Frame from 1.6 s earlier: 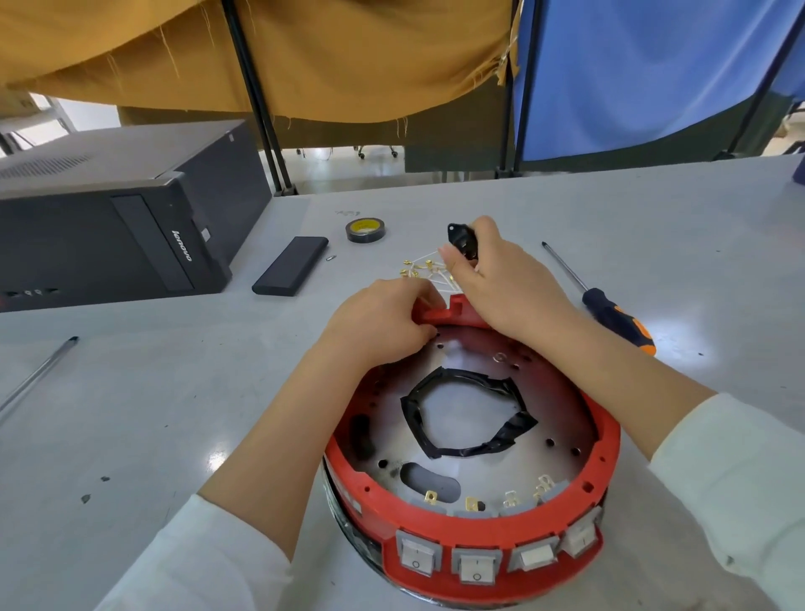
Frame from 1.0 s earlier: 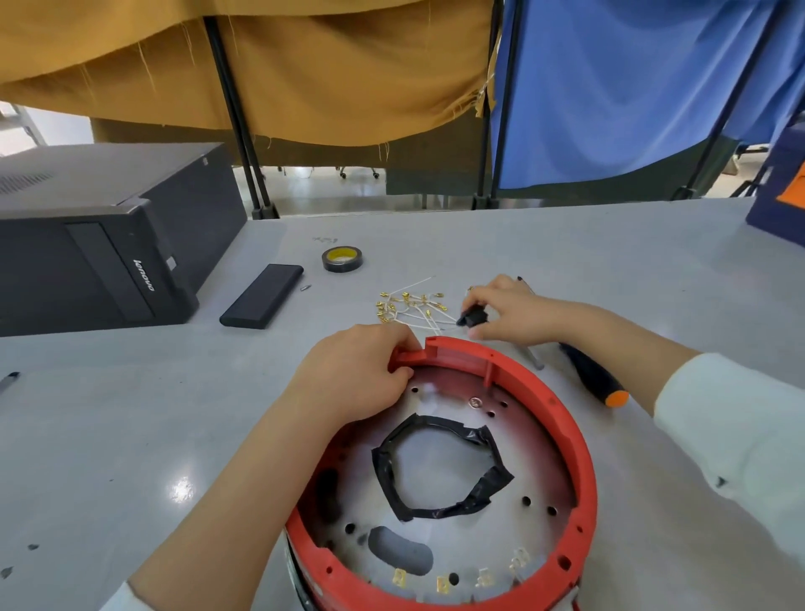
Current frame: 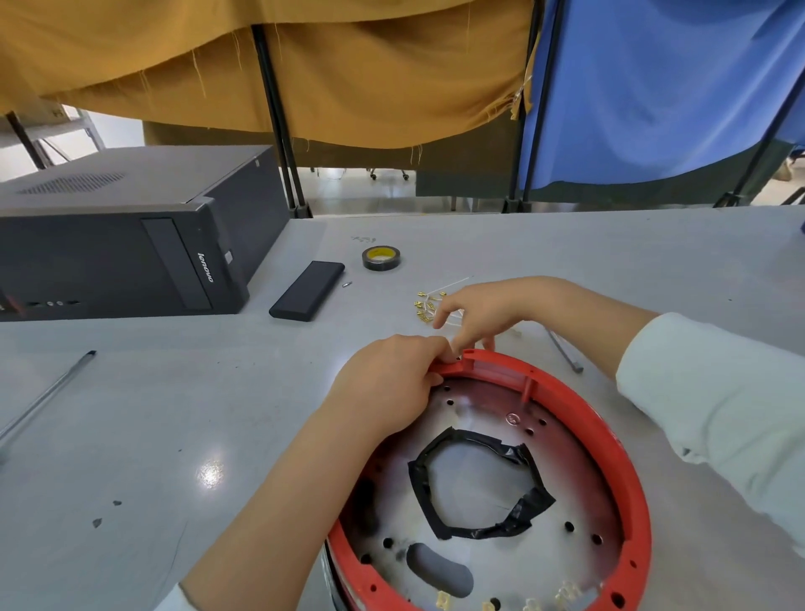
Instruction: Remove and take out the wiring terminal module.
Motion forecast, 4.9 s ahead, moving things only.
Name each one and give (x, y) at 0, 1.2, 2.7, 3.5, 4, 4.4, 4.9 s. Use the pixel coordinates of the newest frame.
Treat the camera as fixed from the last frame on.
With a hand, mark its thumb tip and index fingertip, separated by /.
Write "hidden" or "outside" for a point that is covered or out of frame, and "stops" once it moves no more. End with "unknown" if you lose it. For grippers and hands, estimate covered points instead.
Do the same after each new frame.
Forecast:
round metal cooker base with red rim: (484, 494) (482, 500) (506, 506) (495, 528) (497, 530) (504, 531) (504, 530)
left hand: (435, 366)/(454, 352) (436, 368)/(454, 355) (392, 407)/(392, 383) (459, 364)/(439, 367) (454, 373)/(445, 358) (438, 370)/(445, 358) (443, 370)/(442, 363)
right hand: (443, 353)/(434, 330) (436, 327)/(453, 339) (486, 371)/(504, 365) (472, 367)/(472, 361) (476, 372)/(474, 360) stops

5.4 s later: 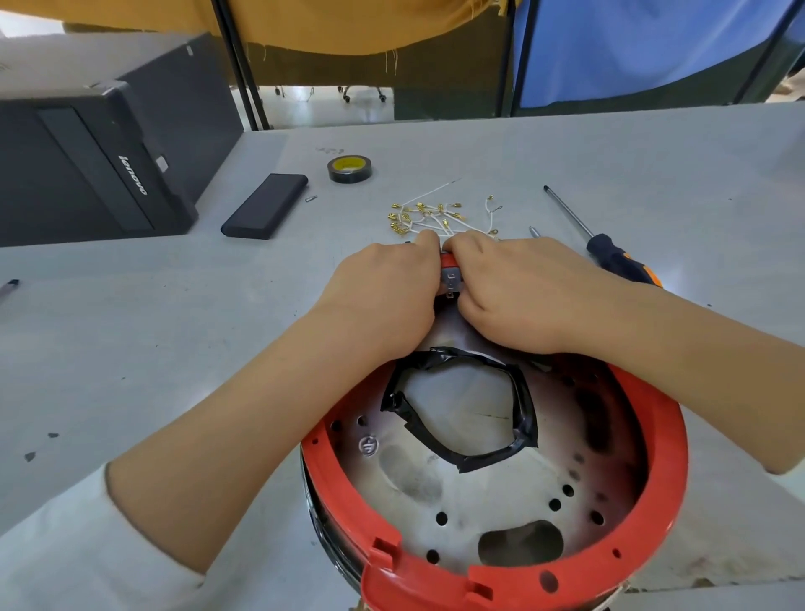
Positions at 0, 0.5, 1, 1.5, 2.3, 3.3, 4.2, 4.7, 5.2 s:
grey rocker switch: (450, 278) (447, 278) (447, 277) (447, 277) (447, 277) (449, 277) (447, 276) (445, 252) (443, 248)
left hand: (410, 272)/(415, 260) (420, 280)/(415, 262) (427, 276)/(426, 268) (426, 278)/(426, 266) (427, 278)/(426, 269) (414, 275)/(421, 261) (407, 272)/(420, 252) (418, 262)/(421, 249) (408, 263)/(414, 251)
right hand: (454, 276)/(455, 262) (458, 284)/(463, 265) (453, 280)/(456, 264) (452, 276)/(461, 263) (453, 275)/(456, 257) (453, 273)/(458, 254) (452, 274)/(455, 254) (447, 262)/(456, 260) (438, 235)/(440, 247)

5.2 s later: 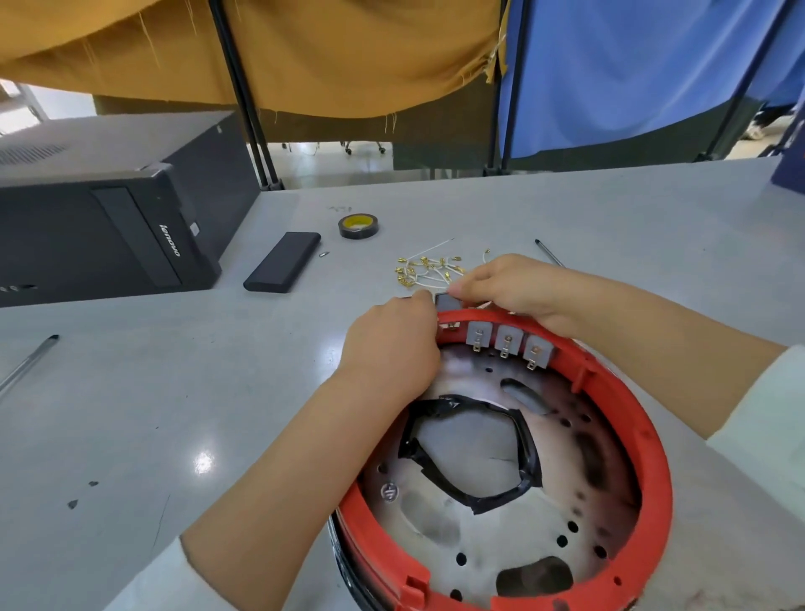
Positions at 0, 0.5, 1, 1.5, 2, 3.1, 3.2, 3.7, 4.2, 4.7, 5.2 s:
round metal cooker base with red rim: (501, 466) (513, 446) (510, 460) (490, 487) (485, 481) (496, 488) (497, 489) (494, 484) (504, 484) (496, 481) (495, 482)
grey rocker switch: (478, 334) (481, 336) (472, 327) (445, 342) stops
left hand: (417, 317)/(422, 306) (434, 327)/(434, 310) (413, 321)/(423, 317) (416, 342)/(405, 320) (435, 324)/(414, 334) (426, 337)/(426, 315) (428, 337)/(428, 314) (426, 331)/(429, 310) (422, 336)/(426, 303) (419, 334)/(429, 306) (419, 332)/(425, 312)
right hand: (443, 292)/(445, 301) (432, 307)/(422, 283) (448, 285)/(448, 289) (454, 332)/(454, 333) (446, 326)/(438, 318) (453, 333)/(441, 306) (454, 332)/(440, 305) (453, 333)/(432, 298) (452, 332)/(431, 297) (454, 335)/(435, 299) (457, 333)/(438, 300)

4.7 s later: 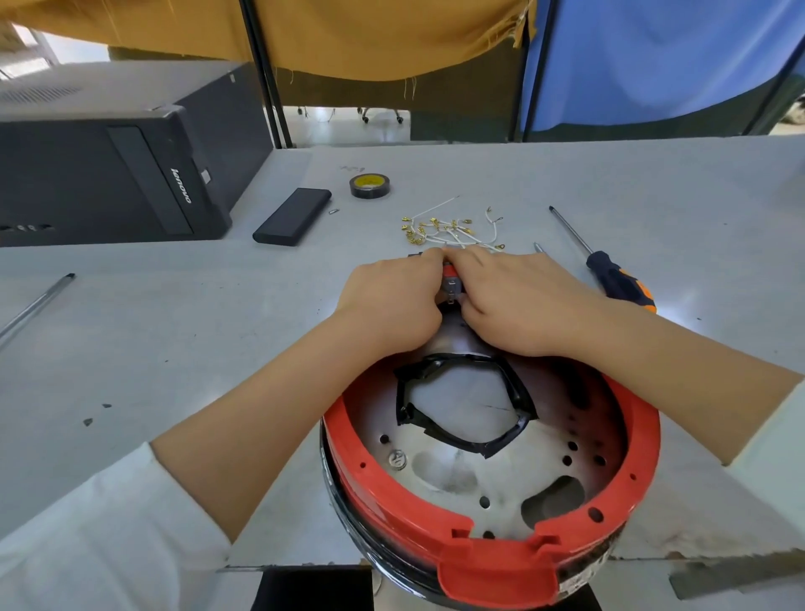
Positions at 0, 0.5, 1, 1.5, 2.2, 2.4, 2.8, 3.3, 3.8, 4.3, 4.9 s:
left hand: (422, 284)/(434, 258) (421, 283)/(429, 264) (420, 286)/(430, 259) (430, 276)/(440, 253) (440, 284)/(442, 253) (442, 281)/(444, 254) (415, 282)/(435, 258) (414, 280)/(434, 254) (423, 277)/(431, 259) stops

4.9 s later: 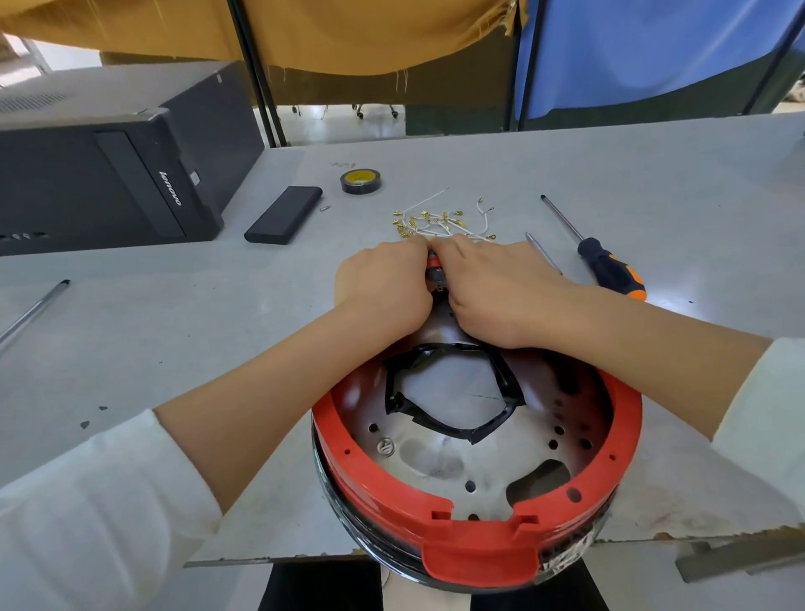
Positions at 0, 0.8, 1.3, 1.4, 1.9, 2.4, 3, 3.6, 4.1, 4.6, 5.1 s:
grey rocker switch: (435, 277) (439, 276) (438, 277) (436, 278) (434, 279) (432, 276) (438, 279) (436, 279) (435, 277) (438, 274) (434, 247)
left hand: (413, 270)/(420, 248) (420, 272)/(421, 253) (421, 276)/(418, 257) (424, 273)/(420, 254) (412, 278)/(419, 258) (415, 273)/(422, 252) (429, 286)/(426, 254) (419, 279)/(420, 266) (414, 274)/(417, 265) (424, 274)/(417, 272) (421, 273)/(412, 276)
right hand: (450, 277)/(431, 241) (447, 266)/(425, 244) (446, 272)/(426, 241) (447, 270)/(424, 237) (447, 282)/(432, 242) (447, 278)/(429, 241) (444, 279)/(450, 265) (449, 281)/(439, 254) (445, 271)/(437, 250) (427, 242)/(423, 258) (428, 258)/(428, 265)

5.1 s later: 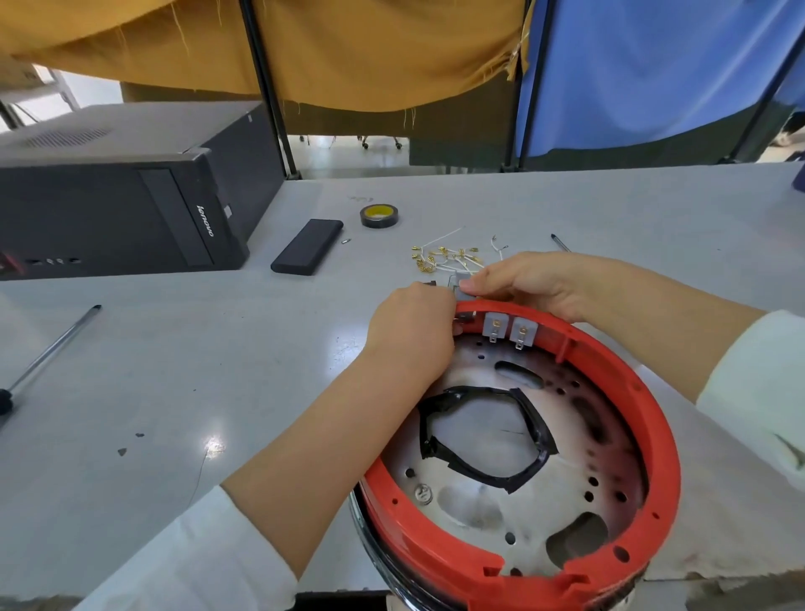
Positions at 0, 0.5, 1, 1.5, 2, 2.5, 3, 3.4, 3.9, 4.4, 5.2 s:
round metal cooker base with red rim: (513, 456) (520, 449) (521, 451) (518, 449) (515, 438) (501, 438) (493, 443) (500, 447) stops
grey rocker switch: (463, 287) (513, 288) (497, 281) (504, 272) (493, 280) (495, 278) stops
left hand: (448, 310)/(439, 313) (451, 313)/(444, 315) (442, 313)/(439, 316) (444, 313)/(439, 317) (432, 304)/(432, 308) (426, 312)/(426, 295) (461, 306)/(452, 303) (455, 305)/(462, 285) (453, 307)/(457, 288) (436, 310)/(450, 290) (439, 315)/(446, 292)
right hand: (456, 298)/(456, 303) (513, 291)/(492, 277) (497, 288)/(479, 272) (505, 277)/(487, 259) (494, 278)/(474, 251) (477, 300)/(462, 294) (478, 307)/(489, 312) (476, 309)/(473, 297) (473, 309)/(479, 295) (476, 312)/(481, 298) (480, 315)/(485, 296)

